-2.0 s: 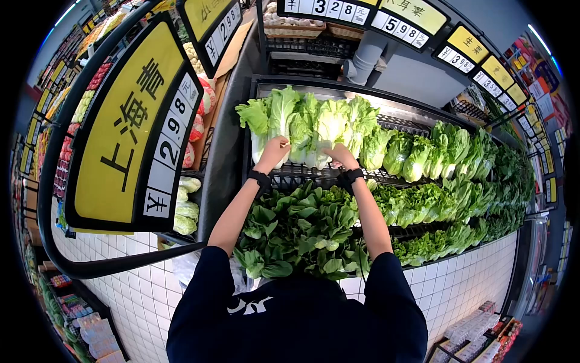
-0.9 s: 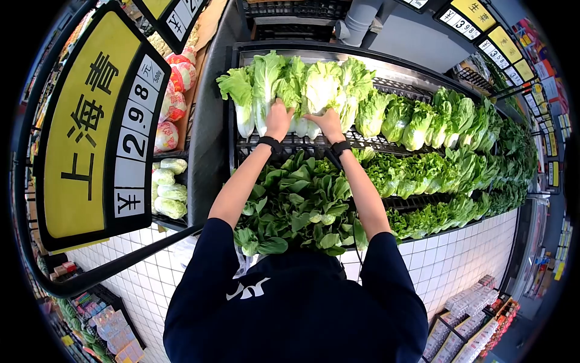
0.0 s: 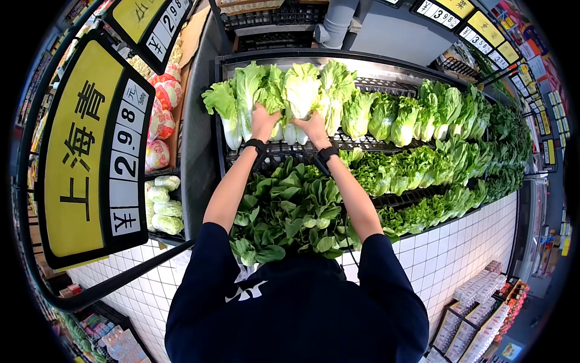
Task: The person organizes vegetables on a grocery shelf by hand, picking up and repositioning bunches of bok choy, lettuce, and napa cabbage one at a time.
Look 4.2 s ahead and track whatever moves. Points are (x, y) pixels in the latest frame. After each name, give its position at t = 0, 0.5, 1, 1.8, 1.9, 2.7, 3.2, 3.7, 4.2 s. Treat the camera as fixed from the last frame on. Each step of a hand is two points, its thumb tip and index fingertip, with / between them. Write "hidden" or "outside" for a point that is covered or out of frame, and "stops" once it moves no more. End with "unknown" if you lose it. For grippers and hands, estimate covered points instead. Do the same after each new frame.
left hand: (279, 110)/(261, 105) (278, 112)/(261, 107) (272, 122)/(264, 112) (304, 164)/(299, 151) (316, 170)/(310, 157) (358, 165)/(347, 158) (340, 136)/(331, 129) (337, 92)/(332, 78) (337, 84)/(324, 73)
right hand: (292, 118)/(310, 113) (290, 118)/(309, 111) (307, 111)/(313, 110) (339, 158)/(342, 157) (348, 157)/(353, 152) (377, 151)/(375, 146) (359, 127)/(356, 125) (341, 106)/(346, 99) (338, 107)/(347, 100)

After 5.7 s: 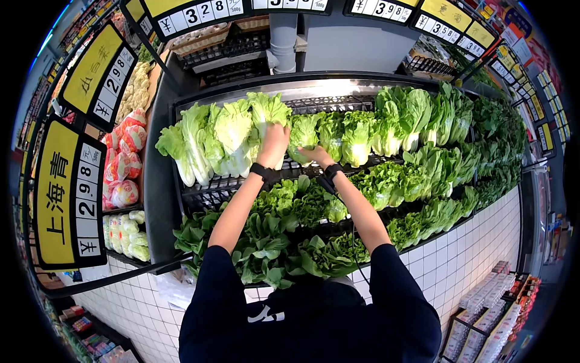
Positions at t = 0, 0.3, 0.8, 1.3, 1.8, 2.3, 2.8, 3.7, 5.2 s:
wide wrapped lettuce: (358, 138) (358, 138) (358, 138) (358, 138) (358, 138) (358, 138) (358, 138) (359, 136) (372, 132)
left hand: (290, 128)/(283, 132) (297, 145)/(289, 151) (302, 143)/(294, 145) (296, 140)/(285, 139) (298, 145)/(295, 148) (317, 152)/(317, 154) (339, 169)/(335, 167) (338, 153)/(324, 149) (348, 144)/(314, 133)
right hand: (298, 147)/(309, 154) (298, 146)/(313, 152) (303, 143)/(312, 153) (296, 145)/(302, 149) (309, 145)/(314, 146) (330, 145)/(329, 146) (368, 150)/(362, 147) (354, 147)/(357, 142) (369, 138)/(370, 135)

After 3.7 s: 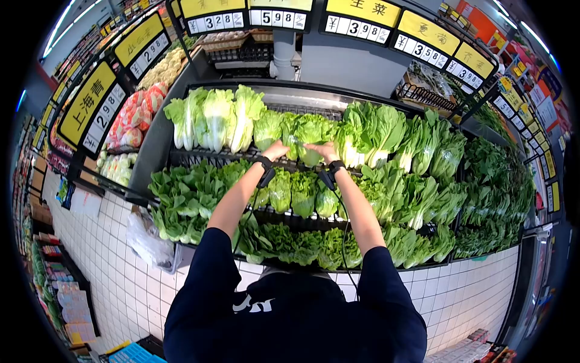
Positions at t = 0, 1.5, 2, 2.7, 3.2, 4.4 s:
wide wrapped lettuce: (314, 137) (328, 136) (314, 137) (305, 137) stops
left hand: (289, 145)/(282, 142) (304, 143)/(281, 130) (294, 138)/(279, 129) (284, 133)/(274, 124) (306, 127)/(310, 120) (339, 173)/(340, 167)
right hand: (304, 143)/(315, 144) (323, 140)/(329, 141) (301, 140)/(322, 137) (292, 142)/(325, 135) (316, 140)/(331, 140) (373, 182)/(373, 179)

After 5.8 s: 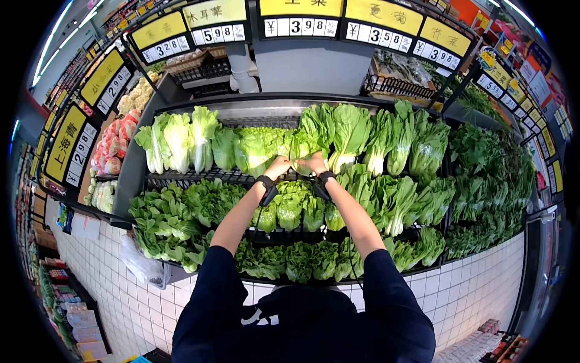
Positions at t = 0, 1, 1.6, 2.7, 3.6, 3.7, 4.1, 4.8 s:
right hand: (295, 159)/(321, 150) (299, 159)/(313, 161) (318, 156)/(328, 154) (314, 152)/(335, 145) (337, 150)/(358, 150) (338, 149)/(358, 149) (339, 149)/(361, 146) (314, 151)/(336, 144)

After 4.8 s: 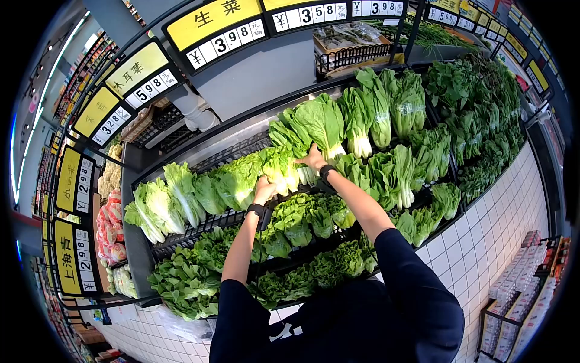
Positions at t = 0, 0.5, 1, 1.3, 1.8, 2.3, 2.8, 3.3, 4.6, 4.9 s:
left hand: (277, 181)/(275, 176) (275, 180)/(273, 176) (274, 178)/(272, 175) (278, 177)/(274, 172) (301, 182)/(293, 178) (359, 207)/(353, 199) (366, 227)/(360, 220) (365, 221)/(361, 214) (418, 171)/(413, 164) (399, 147)/(387, 144)
right hand: (294, 161)/(314, 142) (296, 158)/(311, 141) (299, 155)/(313, 140) (302, 161)/(313, 145) (327, 172)/(329, 163) (367, 182)/(362, 174) (386, 197)/(381, 190) (387, 200)/(382, 193) (425, 141)/(417, 135) (411, 122)/(407, 115)

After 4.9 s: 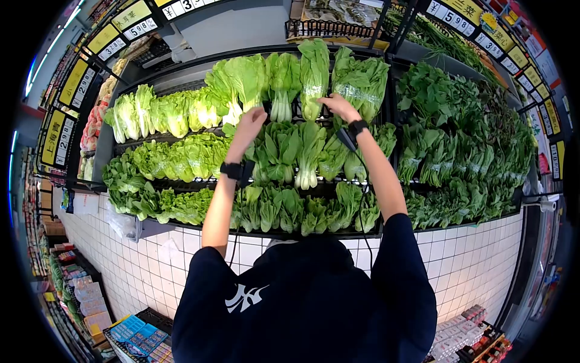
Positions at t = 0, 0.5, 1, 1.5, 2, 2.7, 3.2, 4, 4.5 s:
tall wrapped leafy greens: (314, 79) (314, 76) (314, 75) (304, 73) stops
left hand: (265, 111)/(263, 106) (288, 96)/(279, 97) (294, 94)/(273, 94) (290, 93)/(272, 92) (290, 94)/(275, 95) (298, 97)/(286, 100) (343, 92)/(329, 88) (336, 88)/(324, 91) (346, 103)/(343, 94)
right hand: (316, 97)/(330, 94) (302, 91)/(333, 82) (305, 90)/(332, 78) (302, 90)/(324, 75) (300, 90)/(323, 78) (340, 96)/(358, 102) (347, 95)/(361, 104) (365, 101)/(374, 108) (362, 102)/(381, 103)

